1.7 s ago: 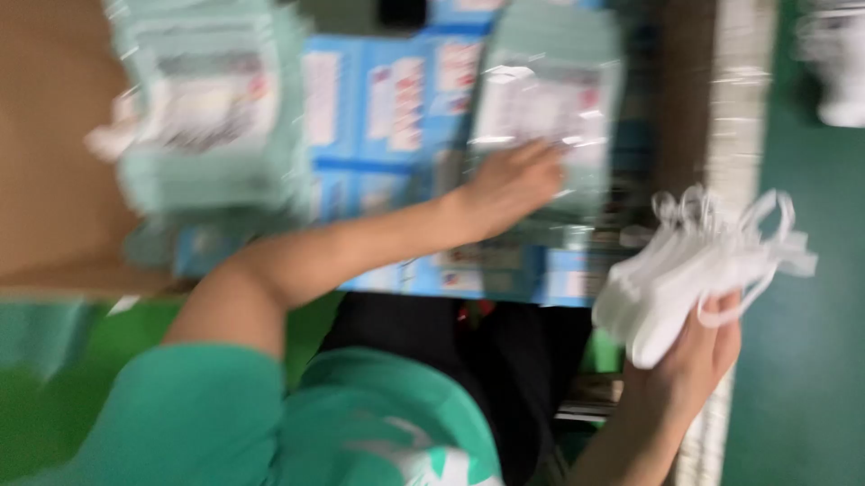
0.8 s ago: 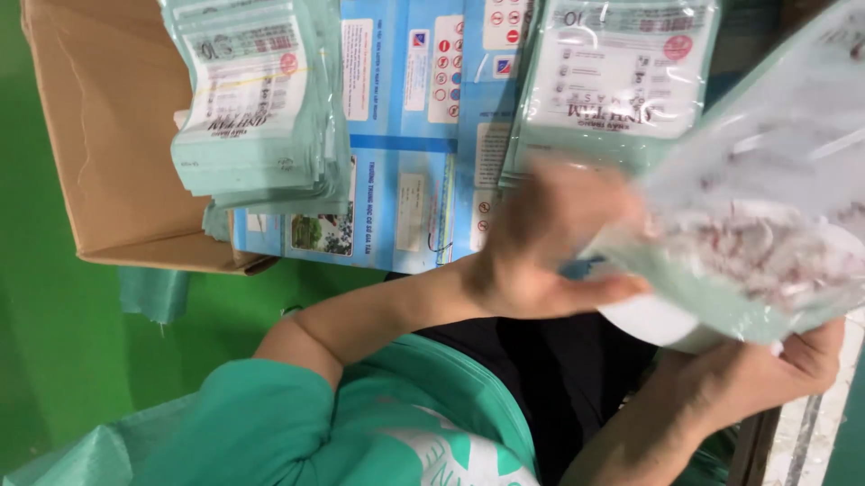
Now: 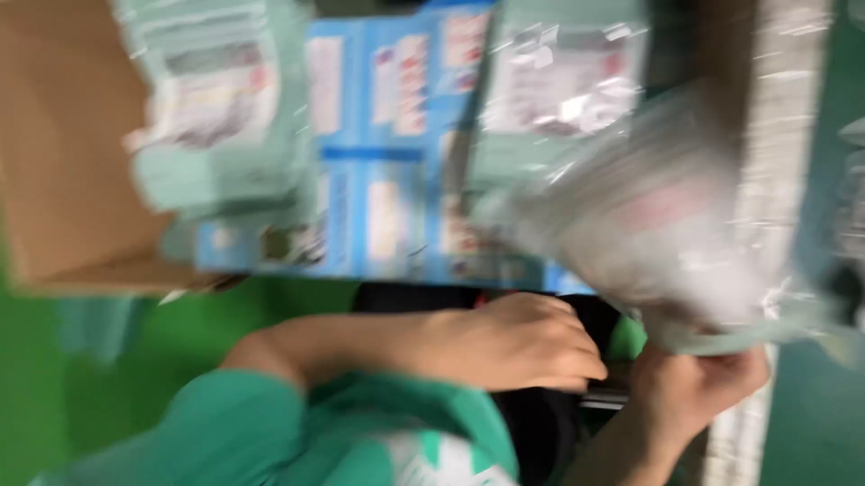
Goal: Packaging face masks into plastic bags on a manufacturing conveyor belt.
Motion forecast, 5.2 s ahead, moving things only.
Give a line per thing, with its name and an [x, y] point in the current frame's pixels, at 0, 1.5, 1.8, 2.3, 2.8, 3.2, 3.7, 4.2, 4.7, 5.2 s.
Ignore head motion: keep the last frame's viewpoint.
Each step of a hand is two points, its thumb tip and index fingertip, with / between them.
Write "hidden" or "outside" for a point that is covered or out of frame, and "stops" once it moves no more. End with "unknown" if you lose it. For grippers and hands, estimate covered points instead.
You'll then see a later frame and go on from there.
stack of white face masks: [669, 250] outside outside outside outside outside outside hidden hidden hidden
green printed plastic mask bag: [649, 229] outside outside outside outside outside outside hidden hidden hidden
stack of white face masks: hidden outside outside outside outside [776, 283] [557, 211] [609, 242] [659, 178] hidden
green printed plastic mask bag: [561, 94] [561, 94] [561, 94] [561, 94] [561, 94] [528, 85] [561, 104] [627, 133] [644, 134] [546, 263]
left hand: [592, 399]/[609, 374] outside outside [821, 397]/outside [849, 324]/outside [523, 153]/[534, 154] [545, 154]/[545, 143] [591, 227]/[581, 179] [619, 268]/[631, 250] [619, 333]/[634, 305]
right hand: [681, 306]/[679, 299] outside outside [855, 375]/outside outside [817, 295]/[830, 281] [596, 207]/[611, 194] [675, 232]/[719, 199] [669, 254]/[655, 253] [614, 333]/[643, 322]

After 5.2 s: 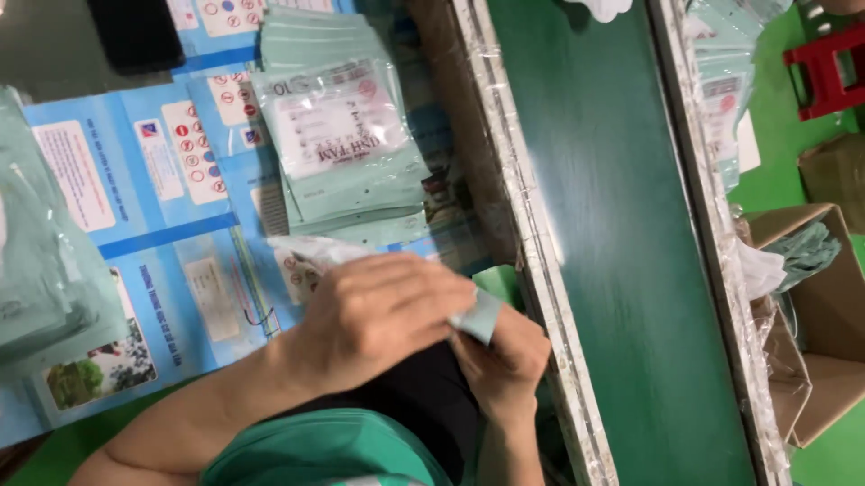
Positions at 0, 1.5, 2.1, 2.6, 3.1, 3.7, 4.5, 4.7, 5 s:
green printed plastic mask bag: [392, 277] hidden hidden hidden [791, 469] stops
large stack of empty green bags: [47, 243] [47, 243] outside outside [15, 217] stops
stack of white face masks: hidden outside outside outside outside [624, 79] [747, 286] [740, 296] [719, 280]
left hand: [462, 321]/[467, 294] outside outside outside outside [603, 142]/[640, 90] [670, 320]/[738, 218] [671, 316]/[739, 214] [595, 255]/[625, 220]
right hand: [461, 320]/[478, 303] [438, 341]/[436, 291] outside/[36, 158] outside/[18, 109] [531, 94]/outside [634, 145]/[628, 104] [668, 298]/[799, 260] [670, 292]/[771, 258] [722, 299]/[719, 277]

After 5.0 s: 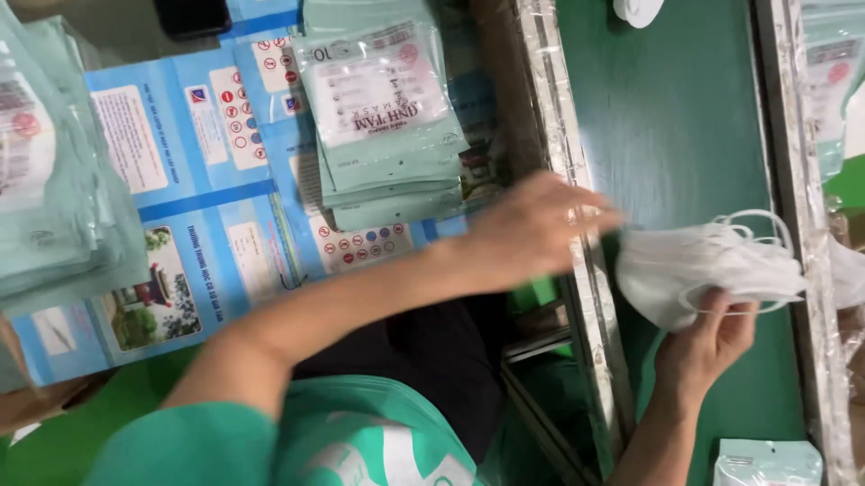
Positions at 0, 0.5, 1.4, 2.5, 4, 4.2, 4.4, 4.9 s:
stack of white face masks: [705, 270] [537, 221] [409, 180] [453, 164] hidden [735, 351] [737, 401] [737, 401]
green printed plastic mask bag: [378, 101] [366, 118] [343, 110] [447, 138] [570, 314] [732, 345] [733, 390] [733, 390]
stack of white face masks: [638, 11] [638, 11] [638, 11] [638, 11] [638, 11] [638, 11] [638, 11] [660, 209]
left hand: [572, 245]/[599, 208] [377, 168]/[385, 163] [367, 152]/[380, 136] [422, 247]/[428, 214] [474, 291]/[479, 266] [454, 247]/[457, 204] [489, 272]/[499, 232] [620, 179]/[643, 160]
right hand: [715, 290]/[715, 267] [565, 218]/[565, 185] [426, 165]/[433, 144] [465, 227]/[468, 214] [566, 311]/[580, 290] [676, 349]/[753, 315] [613, 232]/[658, 159] [664, 235]/[716, 200]

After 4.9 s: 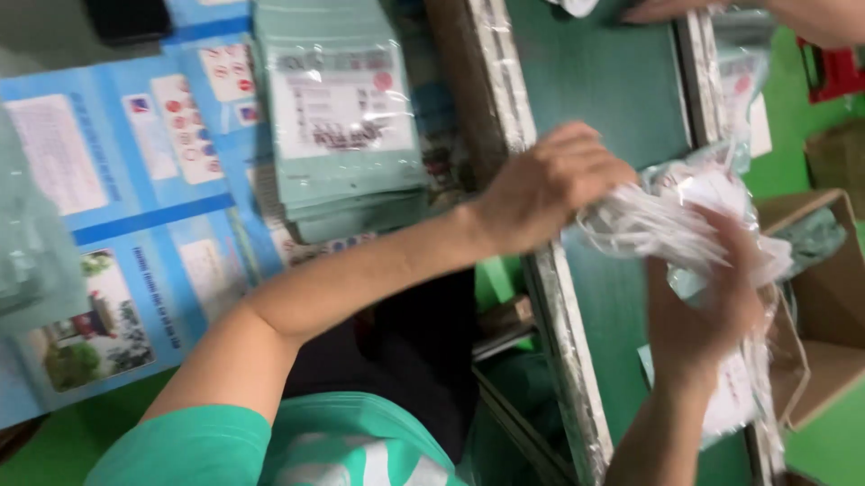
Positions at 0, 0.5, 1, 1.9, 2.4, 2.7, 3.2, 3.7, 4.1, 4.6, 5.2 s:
stack of white face masks: [655, 227] [696, 282] [659, 292] [373, 238] [382, 224] [392, 204] [473, 273] [513, 296] [519, 352] hidden hidden
green printed plastic mask bag: [345, 121] [345, 121] [345, 121] [366, 143] [406, 118] [364, 122] [411, 256] [473, 291] [467, 329] [645, 377] [761, 380]
left hand: [616, 195]/[640, 178] [608, 335]/[672, 209] [562, 272]/[613, 231] [374, 180]/[368, 179] [398, 222]/[395, 209] [390, 211]/[391, 190] [444, 323]/[450, 283] [422, 297]/[428, 288] [466, 306]/[461, 303] [458, 289]/[464, 229] [295, 151]/[246, 111]
right hand: [656, 251]/[710, 221] [606, 292]/[725, 258] [681, 323]/[695, 304] [422, 213]/[427, 208] [446, 208]/[460, 189] [444, 251]/[437, 252] [487, 290]/[500, 270] [572, 295]/[586, 287] [552, 310]/[549, 309] [569, 337]/[564, 313] [440, 174]/[478, 103]

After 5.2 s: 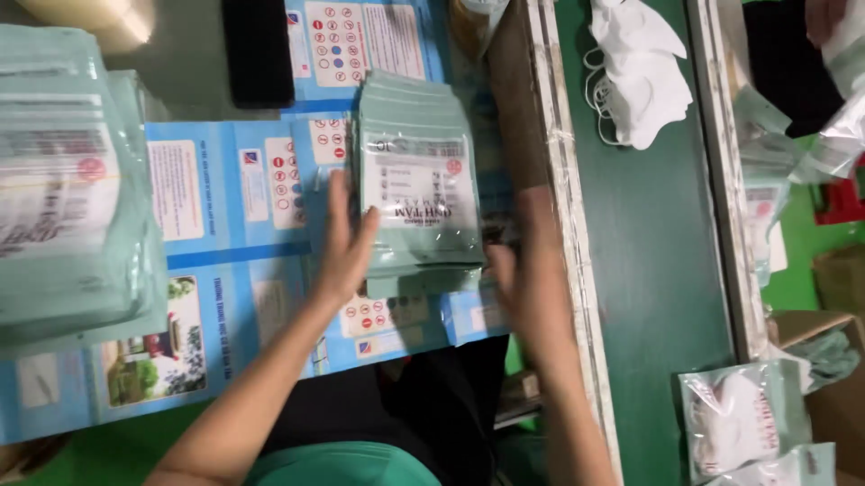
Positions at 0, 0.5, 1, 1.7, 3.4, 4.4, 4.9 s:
stack of white face masks: [638, 74] [640, 48] [769, 365] [721, 359] [659, 314] [686, 358] [461, 296]
green printed plastic mask bag: [419, 196] [419, 196] [419, 196] [419, 196] [419, 196] [415, 206] [411, 212]
left hand: [373, 206]/[332, 166] [487, 240]/[478, 172] [691, 328]/[760, 292] [657, 391]/[719, 292] unknown
right hand: [501, 241]/[544, 184] [628, 96]/[613, 52] [735, 383]/[843, 379] [672, 368]/[722, 341] [676, 331]/[681, 315] [696, 377]/[702, 357] [484, 284]/[492, 269]

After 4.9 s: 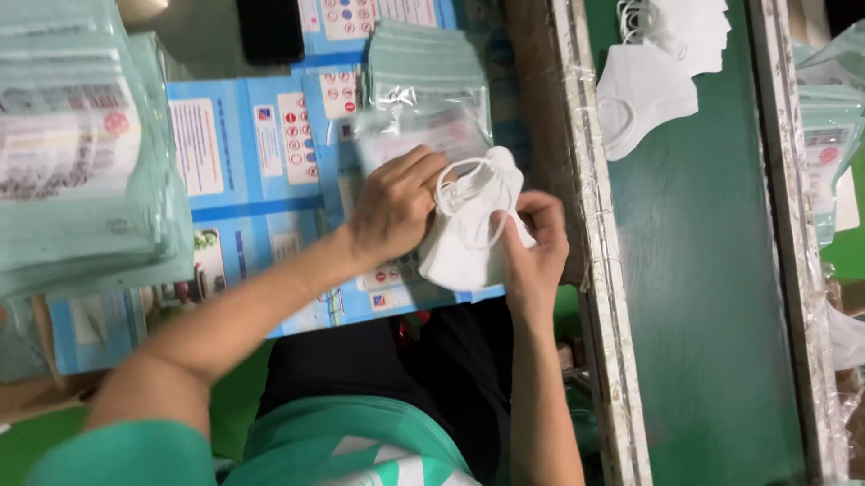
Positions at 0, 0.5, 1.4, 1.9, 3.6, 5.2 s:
stack of white face masks: [473, 227] [495, 220] [512, 186] [511, 237] hidden hidden
green printed plastic mask bag: [422, 142] [478, 135] [512, 155] [509, 241] hidden hidden
stack of white face masks: [649, 84] [649, 84] [649, 84] [649, 84] [649, 84] [667, 100]
left hand: [455, 194]/[452, 186] [491, 235]/[483, 234] [493, 248]/[497, 227] [510, 355]/[522, 330] [456, 199]/[464, 148] unknown
right hand: [497, 215]/[505, 201] [513, 221]/[535, 199] [524, 257]/[521, 247] [553, 287]/[554, 269] unknown

